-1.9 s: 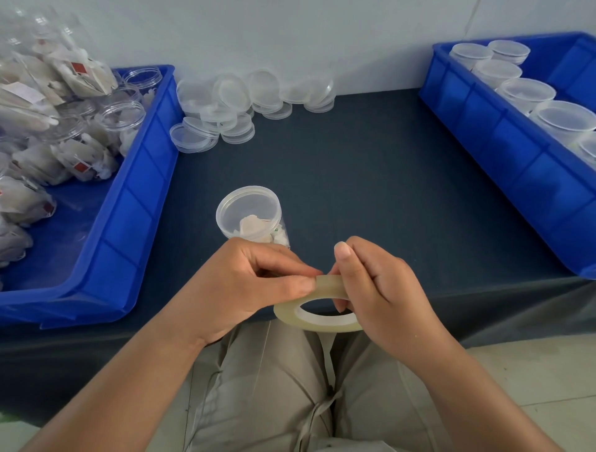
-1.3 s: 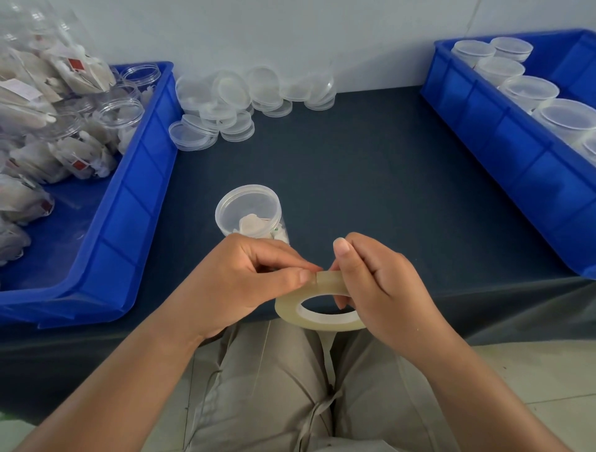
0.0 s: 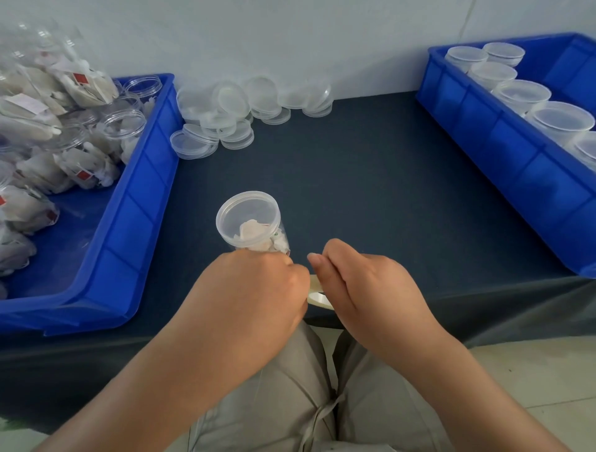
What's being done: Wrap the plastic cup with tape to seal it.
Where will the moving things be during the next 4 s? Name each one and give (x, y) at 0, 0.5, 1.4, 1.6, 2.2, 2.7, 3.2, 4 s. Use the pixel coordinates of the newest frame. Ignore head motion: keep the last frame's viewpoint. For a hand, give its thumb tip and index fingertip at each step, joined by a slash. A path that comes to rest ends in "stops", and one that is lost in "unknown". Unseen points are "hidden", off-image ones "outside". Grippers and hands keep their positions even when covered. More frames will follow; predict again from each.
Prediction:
roll of clear yellowish tape: (321, 293) (320, 294) (319, 298) (328, 298) (332, 301) (336, 302) (335, 305) (324, 309)
left hand: (282, 305)/(275, 312) (297, 290)/(279, 304) (295, 277)/(297, 280) (320, 300)/(322, 286) (315, 286)/(330, 282) (313, 272)/(320, 270) (308, 276)/(298, 296) (294, 299)/(285, 309)
right hand: (318, 256)/(344, 282) (319, 257)/(346, 281) (322, 266)/(348, 290) (331, 261)/(345, 286) (334, 254)/(347, 284) (340, 250)/(354, 283) (332, 253)/(354, 283) (315, 271)/(340, 292)

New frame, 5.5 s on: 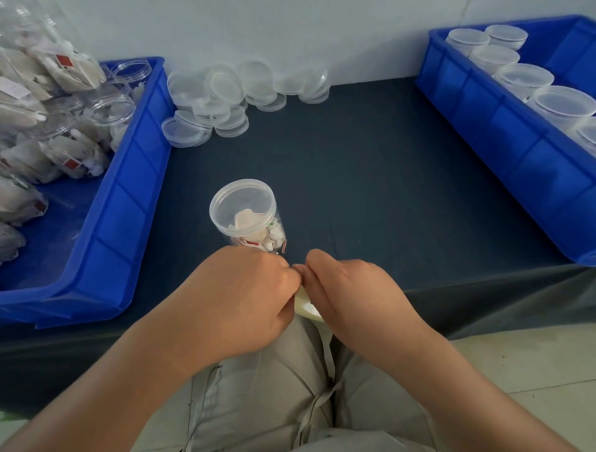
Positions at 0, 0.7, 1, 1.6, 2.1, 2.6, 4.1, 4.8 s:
roll of clear yellowish tape: (312, 304) (319, 281) (321, 278) (318, 280) (312, 288) (314, 279) (311, 281) (310, 272)
left hand: (282, 301)/(274, 299) (320, 292)/(317, 268) (305, 280)/(314, 266) (283, 268)/(304, 256) (291, 278)/(311, 271) (282, 261)/(307, 259) (294, 264)/(309, 266) (287, 252)/(309, 256)
right hand: (300, 268)/(323, 285) (334, 253)/(337, 277) (339, 257)/(345, 282) (339, 256)/(345, 282) (321, 264)/(341, 291) (329, 253)/(337, 279) (325, 256)/(332, 280) (322, 249)/(308, 241)

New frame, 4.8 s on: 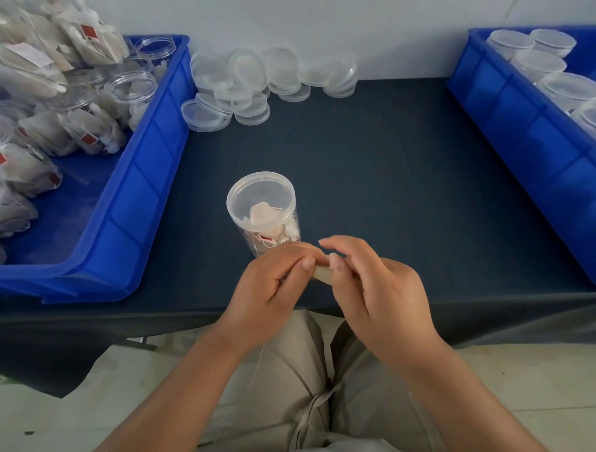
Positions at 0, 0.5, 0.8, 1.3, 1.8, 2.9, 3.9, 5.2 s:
roll of clear yellowish tape: (326, 276) (335, 282) (331, 283) (325, 279) (312, 277) (333, 286) (333, 286) (339, 308)
left hand: (303, 252)/(326, 258) (330, 268)/(342, 281) (315, 260)/(338, 274) (309, 265)/(325, 254) (302, 273)/(291, 281) (317, 274)/(319, 267) (317, 275)/(323, 269) (322, 289)/(322, 278)
right hand: (342, 254)/(328, 243) (353, 253)/(333, 247) (346, 257)/(328, 250) (342, 254)/(328, 249) (324, 275)/(319, 274) (348, 260)/(329, 252) (349, 258)/(327, 256) (359, 255)/(330, 257)

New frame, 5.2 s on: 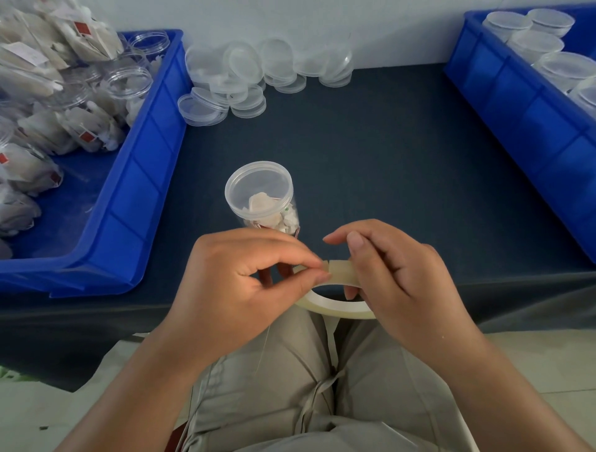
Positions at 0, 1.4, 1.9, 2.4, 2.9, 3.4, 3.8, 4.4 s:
roll of clear yellowish tape: (337, 290) (336, 297) (335, 297) (335, 302) (335, 302) (335, 301) (332, 306) (335, 313)
left hand: (320, 272)/(320, 261) (315, 269)/(309, 265) (315, 270)/(309, 262) (315, 274)/(307, 275) (313, 281)/(309, 278) (316, 285)/(316, 277) (313, 285)/(311, 283) (310, 293)/(318, 283)
right hand: (355, 237)/(328, 241) (348, 244)/(324, 246) (346, 243)/(325, 248) (341, 250)/(323, 252) (340, 250)/(322, 254) (343, 251)/(322, 254) (334, 251)/(317, 259) (328, 257)/(315, 271)

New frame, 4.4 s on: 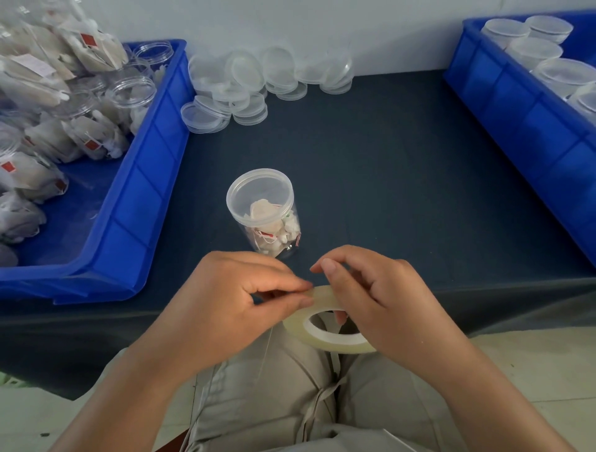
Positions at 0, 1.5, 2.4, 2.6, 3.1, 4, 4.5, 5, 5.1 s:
roll of clear yellowish tape: (335, 321) (335, 319) (347, 269) (347, 270) (343, 279) (334, 288) (305, 301) (284, 238) (277, 247)
left hand: (310, 301)/(318, 290) (306, 278)/(312, 275) (295, 275)/(301, 265) (299, 277)/(306, 282) (291, 290)/(277, 308) (281, 280)/(277, 290) (286, 255)/(290, 249) (274, 283)/(297, 254) (313, 282)/(313, 259)
right hand: (328, 264)/(315, 278) (334, 260)/(322, 278) (334, 274)/(325, 250) (321, 283)/(318, 252) (312, 297)/(314, 262) (308, 311)/(303, 276) (353, 253)/(312, 262) (340, 259)/(312, 268) (329, 264)/(302, 275)

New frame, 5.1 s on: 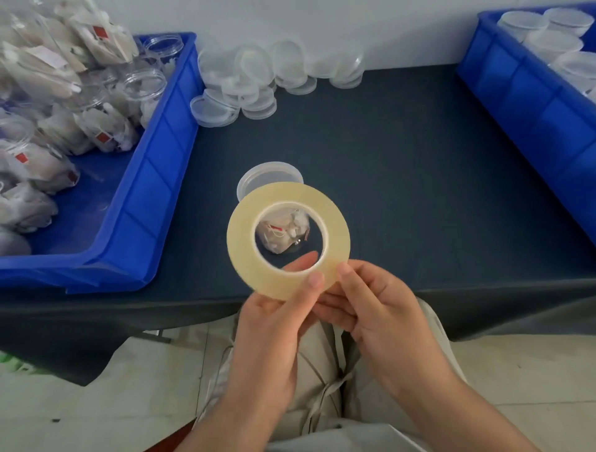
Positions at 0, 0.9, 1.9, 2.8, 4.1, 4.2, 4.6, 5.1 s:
roll of clear yellowish tape: (289, 240) (253, 248) (250, 253) (249, 255) (335, 320) (337, 313) (345, 313) (353, 261)
left hand: (324, 275)/(323, 253) (302, 281)/(292, 252) (298, 277)/(291, 254) (290, 275)/(288, 252) (376, 312)/(356, 254) (366, 297)/(355, 245) (332, 249)/(341, 233) (305, 236)/(312, 218)
right hand: (341, 258)/(313, 269) (325, 284)/(303, 299) (319, 286)/(330, 312) (337, 279)/(342, 299) (356, 276)/(332, 289) (363, 268)/(333, 274) (345, 267)/(337, 250) (328, 260)/(319, 234)

